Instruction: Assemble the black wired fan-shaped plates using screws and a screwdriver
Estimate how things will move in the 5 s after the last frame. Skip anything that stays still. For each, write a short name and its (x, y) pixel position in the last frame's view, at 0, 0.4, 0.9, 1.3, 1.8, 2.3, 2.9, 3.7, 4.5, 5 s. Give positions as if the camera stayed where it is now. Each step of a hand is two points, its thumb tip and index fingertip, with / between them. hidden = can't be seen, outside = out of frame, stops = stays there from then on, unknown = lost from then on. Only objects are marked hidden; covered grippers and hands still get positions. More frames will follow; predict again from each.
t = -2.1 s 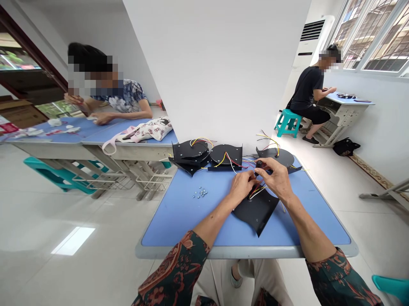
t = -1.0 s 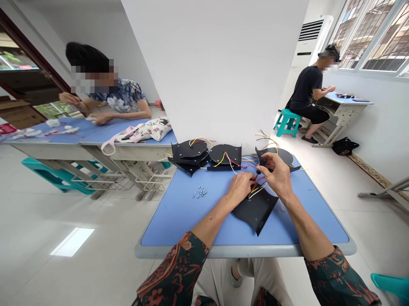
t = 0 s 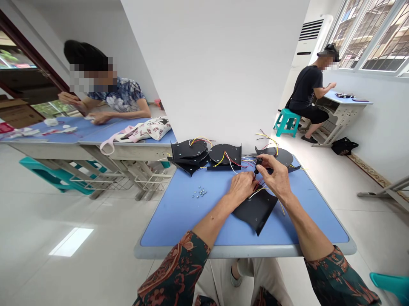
black wired fan-shaped plate: (254, 207) (254, 206) (252, 203) (252, 203) (252, 203) (252, 198) (248, 201) (247, 204) stops
black-handled screwdriver: (258, 167) (259, 168) (273, 161) (266, 162) (268, 162) (273, 164) (265, 164) (261, 168) stops
left hand: (257, 181)/(253, 181) (257, 180)/(253, 179) (239, 175)/(236, 176) (204, 194)/(203, 195) (229, 202)/(228, 194) (256, 221)/(257, 213) (242, 189)/(245, 188) (252, 179)/(257, 177) (257, 182)/(258, 183) (258, 180)/(260, 179)
right hand: (257, 165)/(257, 158) (259, 164)/(257, 159) (276, 157)/(277, 150) (267, 161)/(267, 154) (267, 161)/(267, 154) (271, 159)/(270, 152) (267, 161)/(266, 155) (262, 164)/(259, 159) (259, 167)/(253, 162) (256, 165)/(252, 161)

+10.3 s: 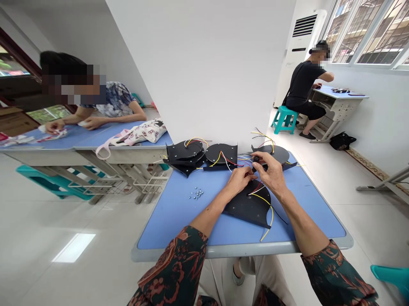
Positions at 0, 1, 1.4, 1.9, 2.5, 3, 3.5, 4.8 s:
black-handled screwdriver: (256, 165) (255, 164) (258, 164) (265, 161) (266, 158) (262, 162) (263, 163) (252, 172)
left hand: (254, 176)/(253, 178) (254, 177)/(253, 180) (255, 176)/(255, 179) (250, 177)/(252, 180) (250, 176)/(249, 177) (194, 181)/(196, 182) (202, 193)/(205, 191) (242, 178)/(247, 174)
right hand: (255, 162)/(251, 156) (259, 163)/(252, 154) (255, 161)/(252, 155) (266, 155)/(265, 149) (265, 156)/(263, 149) (260, 158)/(259, 151) (261, 158)/(260, 151) (251, 165)/(247, 160)

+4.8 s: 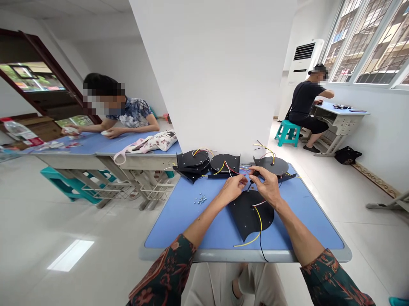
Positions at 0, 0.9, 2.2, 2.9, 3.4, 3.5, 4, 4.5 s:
left hand: (243, 186)/(248, 183) (246, 187)/(251, 189) (251, 188)/(251, 192) stops

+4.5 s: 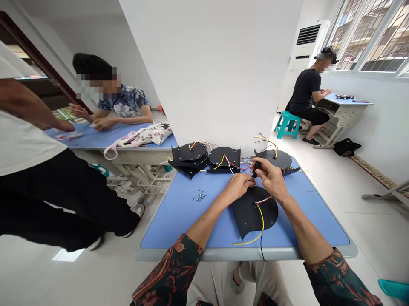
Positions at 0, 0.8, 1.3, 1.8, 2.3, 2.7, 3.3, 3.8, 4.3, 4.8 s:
black-handled screwdriver: (256, 171) (253, 172) (254, 171) (255, 172) (256, 171) (256, 171) (256, 171) (271, 165) (276, 159) (271, 162)
left hand: (254, 183)/(255, 186) (252, 183)/(254, 185) (253, 183)/(254, 186) (250, 186)/(254, 188) (252, 186)/(253, 187) (252, 186)/(253, 186) (252, 184)/(254, 186) (252, 186)/(254, 186) (255, 184)/(252, 182) (205, 184)/(205, 187)
right hand: (257, 170)/(250, 161) (252, 171)/(249, 164) (252, 170)/(248, 162) (257, 170)/(250, 161) (252, 169)/(251, 161) (256, 168)/(254, 158) (255, 168)/(252, 161) (273, 160)/(274, 151) (277, 158)/(280, 148) (273, 159)/(275, 150)

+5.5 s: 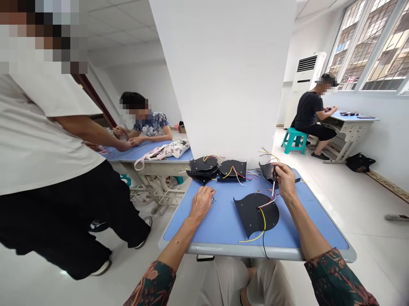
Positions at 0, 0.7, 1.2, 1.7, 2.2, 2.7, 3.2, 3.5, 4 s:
black wired fan-shaped plate: (257, 214) (257, 212) (256, 213) (278, 173) (276, 163) (274, 165) stops
black-handled screwdriver: (274, 180) (297, 227) (301, 241) (310, 210) (288, 185) (285, 186) (288, 195) (291, 201) (280, 183)
left hand: (213, 192)/(215, 195) (242, 205)/(239, 199) (246, 206)/(246, 201) (249, 178)/(253, 176) (254, 193)/(256, 191) (254, 193)/(257, 193) stops
right hand: (274, 166)/(272, 165) (275, 212)/(280, 218) (272, 215)/(281, 217) (291, 184)/(299, 189) (282, 167)/(289, 170) (278, 170)/(283, 172) unknown

